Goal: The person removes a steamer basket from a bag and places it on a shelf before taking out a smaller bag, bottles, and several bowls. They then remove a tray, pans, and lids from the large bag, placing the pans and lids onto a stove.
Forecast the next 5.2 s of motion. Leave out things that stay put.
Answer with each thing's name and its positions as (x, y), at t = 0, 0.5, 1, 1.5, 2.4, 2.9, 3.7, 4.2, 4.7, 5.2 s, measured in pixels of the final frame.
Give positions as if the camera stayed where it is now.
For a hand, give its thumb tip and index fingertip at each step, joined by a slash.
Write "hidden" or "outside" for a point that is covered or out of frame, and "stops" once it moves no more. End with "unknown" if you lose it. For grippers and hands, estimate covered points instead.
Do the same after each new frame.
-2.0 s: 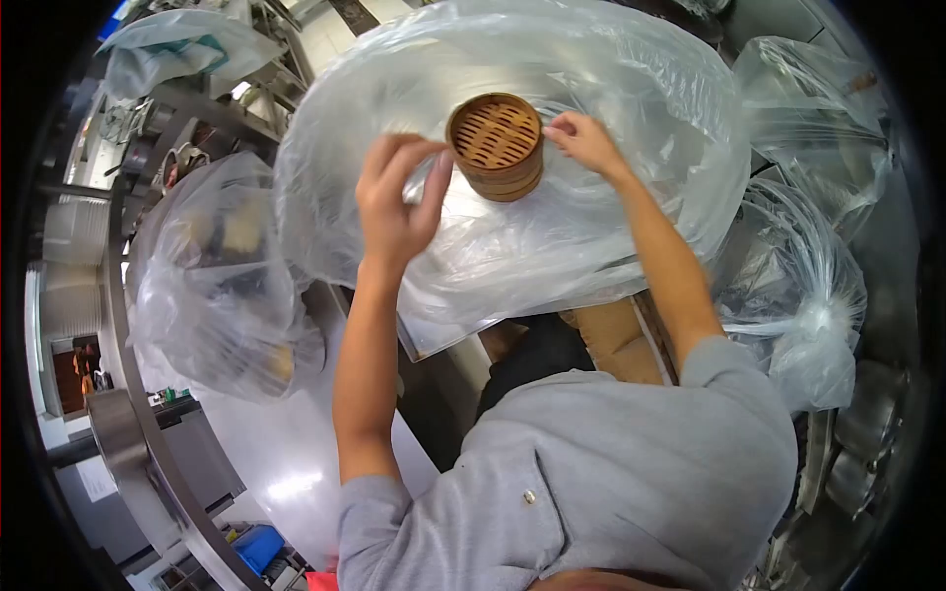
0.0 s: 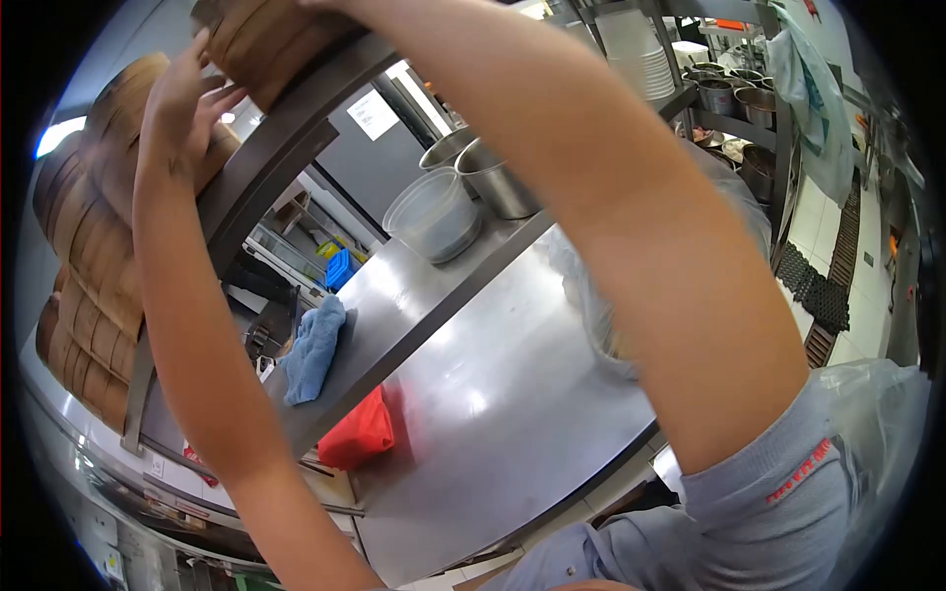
large clear plastic bag: (879, 443) (879, 443) (799, 519) outside outside outside (448, 509) (458, 345) (556, 272) (550, 298)

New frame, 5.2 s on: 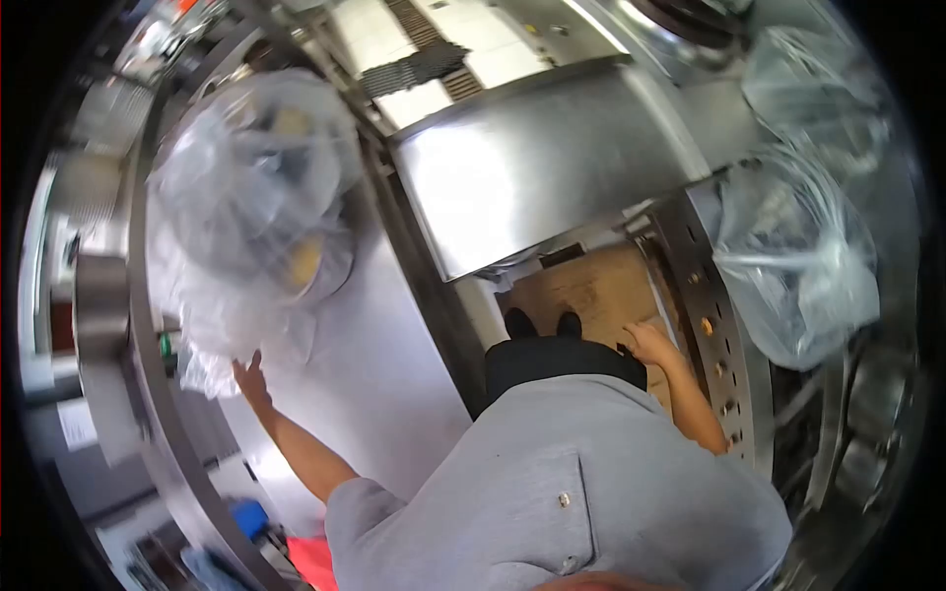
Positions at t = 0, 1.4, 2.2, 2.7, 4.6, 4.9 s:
large clear plastic bag: (244, 332) (235, 360) stops
large clear plastic bag: (259, 185) (272, 196) (271, 189) (237, 197) (313, 173) (335, 165)
left hand: (253, 359)/(237, 354) (189, 170)/(200, 173) (214, 202)/(214, 198) (184, 311)/(188, 309) (320, 243)/(319, 208) (332, 162)/(370, 161)
right hand: (627, 344)/(626, 326) (210, 151)/(191, 149) (222, 138)/(202, 131) (234, 58)/(222, 61) outside (365, 7)/(351, 3)

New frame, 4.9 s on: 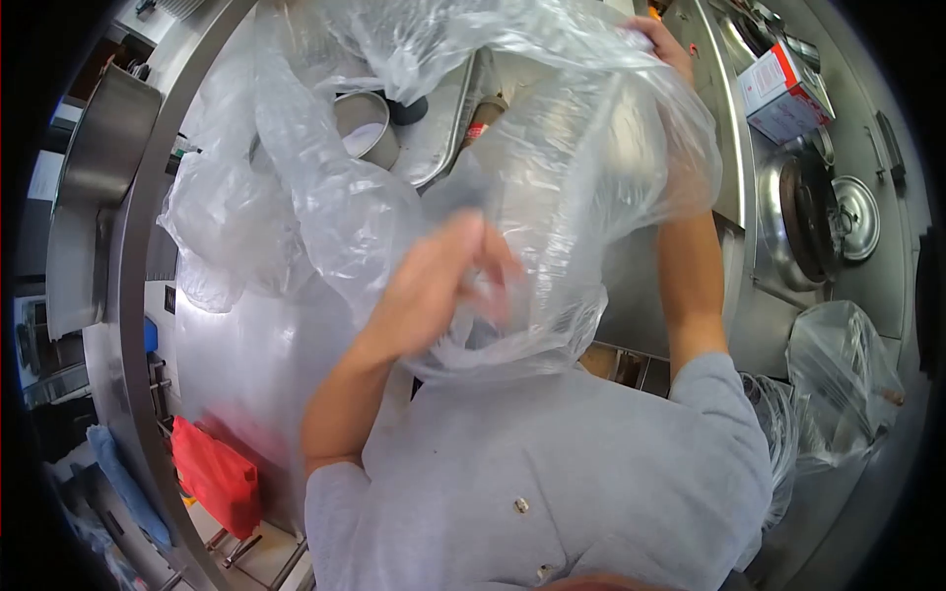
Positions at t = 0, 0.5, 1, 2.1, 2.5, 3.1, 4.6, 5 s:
large clear plastic bag: (458, 170) (461, 117) (505, 114) (475, 158) (475, 158) (447, 191) (384, 164) (398, 130)
labeled sauce bottle with yellow cap: (483, 121) (490, 132) (500, 130) (738, 287) (763, 269) (756, 235) stops
dark sauce squeeze bottle: (406, 106) hidden hidden hidden hidden hidden (446, 28) (712, 231)
left hand: (487, 237)/(517, 254) (515, 145)/(513, 151) (517, 153)/(487, 144) (703, 313)/(728, 250) (586, 313)/(596, 259) (398, 281)/(406, 243) (274, 61)/(283, 30) outside
right hand: (626, 46)/(617, 26) (657, 98)/(640, 75) (670, 92)/(657, 68) (709, 300)/(744, 263) (765, 256)/(778, 258) (727, 205)/(737, 205) (452, 39)/outside (717, 220)/(743, 200)

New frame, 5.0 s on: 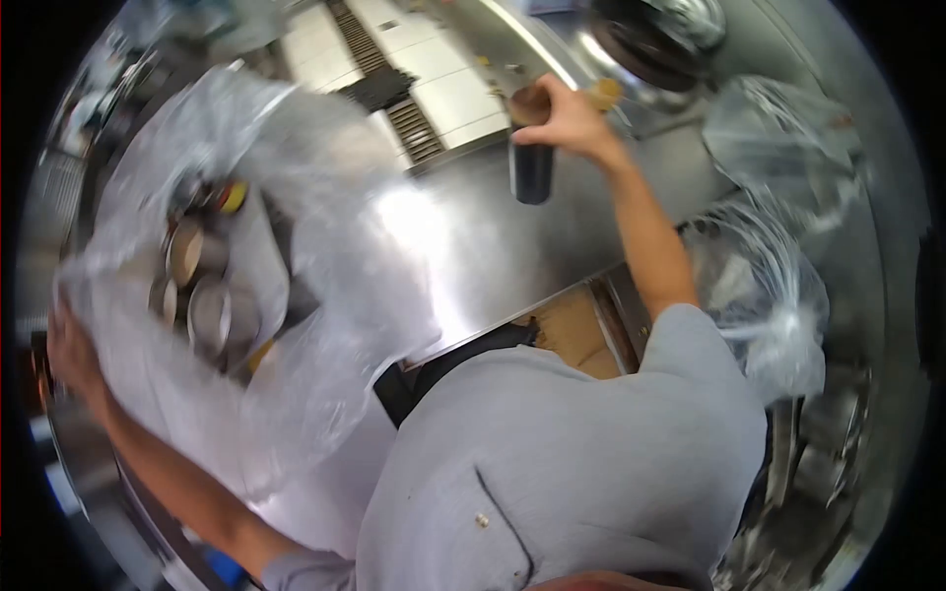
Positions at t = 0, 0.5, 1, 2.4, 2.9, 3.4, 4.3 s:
large clear plastic bag: (251, 281) (241, 310) (264, 321) (264, 321) (264, 321) (241, 333) (235, 309)
dark sauce squeeze bottle: (531, 145) (571, 116) stops
steel bowl of white seasoning: (222, 318) (222, 318) (222, 318) (640, 225) stops
steel bowl of white seasoning: (166, 300) (166, 300) (166, 300) (581, 252) (604, 239) stops
steel bowl of tan powder: (192, 251) (192, 251) (192, 251) (192, 251) (192, 251) (192, 251) (289, 272)
steel bowl of pale pink seasoning: (154, 340) (154, 340) (154, 340) (154, 340) (154, 340) (154, 340) (200, 351)
left hand: (62, 308)/(58, 293) (67, 353)/(57, 358) (256, 379)/(250, 381) (555, 257)/(550, 264) (557, 271)/(550, 269) (151, 353)/(146, 334) (188, 386)/(198, 382)
right hand: (519, 135)/(532, 94) (564, 99)/(590, 77) (230, 302)/(227, 286) (667, 226)/(671, 219) (598, 183)/(601, 171) (227, 264)/(224, 254) (307, 219)/(321, 225)

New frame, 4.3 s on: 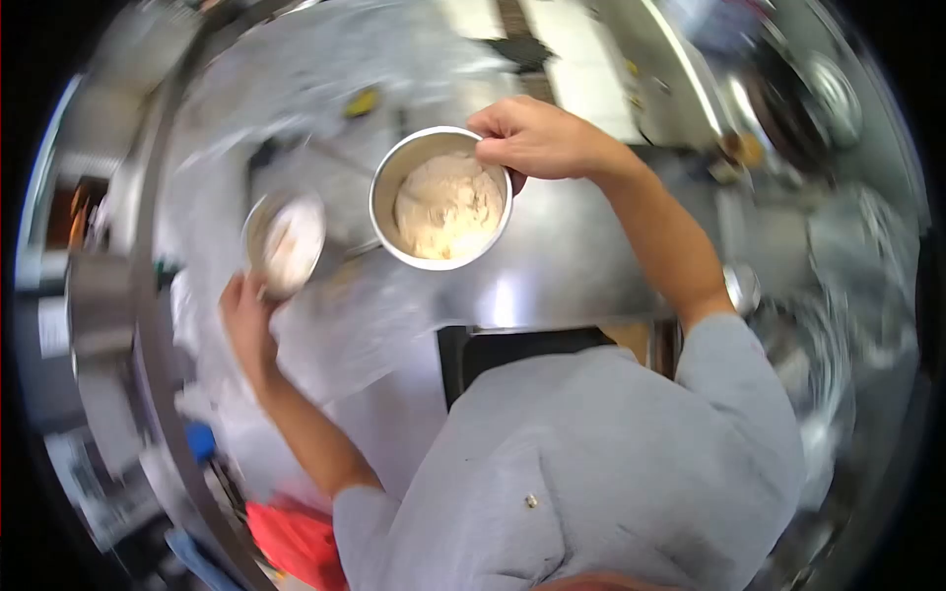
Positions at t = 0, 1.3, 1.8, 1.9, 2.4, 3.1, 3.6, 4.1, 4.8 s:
large clear plastic bag: (318, 207) (318, 207) (330, 218) (334, 211) (328, 217) (345, 185) stops
steel bowl of tan powder: (440, 198) (736, 236) stops
steel bowl of pale pink seasoning: (285, 242) (698, 234) stops
white squeeze bottle: hidden hidden hidden hidden (240, 145) (392, 135) (623, 174) (705, 148) (705, 145)
pale yellow squeeze bottle: hidden hidden hidden hidden hidden hidden hidden (356, 264) (681, 147)
left hand: (252, 275)/(264, 273) (539, 240)/(544, 244) (253, 248)/(228, 226) (249, 246)/(223, 223) (227, 140)/(211, 140) (257, 127)/(236, 120) (261, 130)/(237, 119) (370, 254)/(300, 234) (690, 166)/(676, 133)
right hand: (482, 153)/(491, 164) (721, 189)/(724, 179) (378, 141)/(376, 141) (333, 100)/(325, 99) (238, 101)/(243, 96) (231, 161)/(232, 150) (618, 156)/(613, 85) (698, 138)/(725, 110) (768, 234)/(787, 213)

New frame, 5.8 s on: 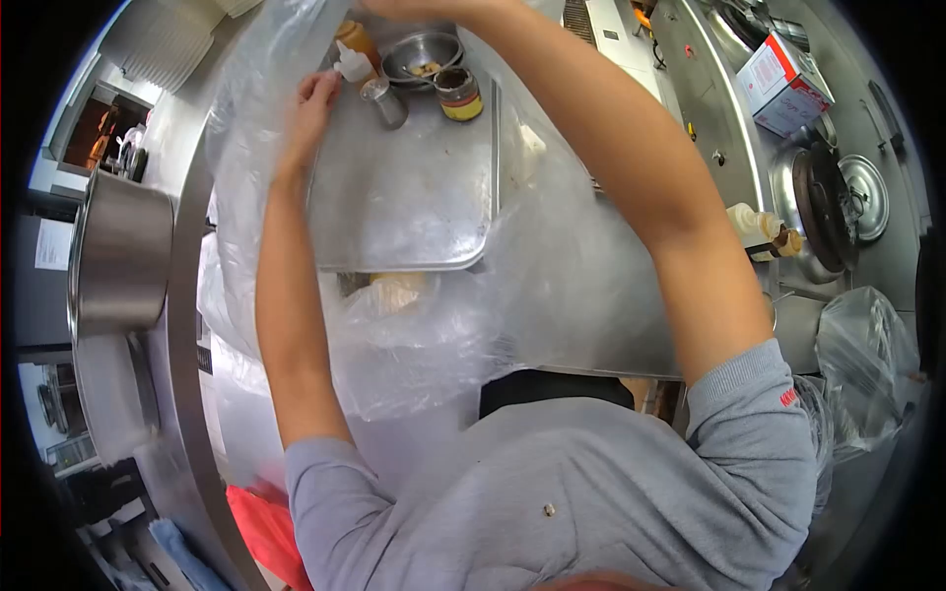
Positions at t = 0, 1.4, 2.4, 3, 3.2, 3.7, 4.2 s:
large clear plastic bag: (414, 207) (414, 205) (414, 205) (454, 173) (480, 184) stops
orange sauce squeeze bottle: (358, 41) (662, 274) (704, 218) stops
small white-capped squeeze bottle: (356, 68) (608, 338) (690, 221) hidden hidden hidden (740, 236)
jar with yellow label: (458, 93) (458, 93) (458, 93) (458, 93) (458, 93) (573, 170) (684, 277)
metal shaker can: (384, 103) (384, 103) (384, 103) (384, 103) (384, 103) (427, 164) (498, 270)
left hand: (330, 74)/(341, 74) (585, 352)/(564, 302) (697, 230)/(682, 203) (410, 98)/(331, 76) (393, 103)/(346, 90) (400, 144)/(387, 127) (527, 276)/(491, 236)
right hand: (368, 5)/(387, 2) (669, 273)/(662, 217) (704, 211)/(703, 205) (560, 84)/(550, 42) (499, 81)/(498, 52) (472, 99)/(453, 90) (684, 305)/(693, 260)

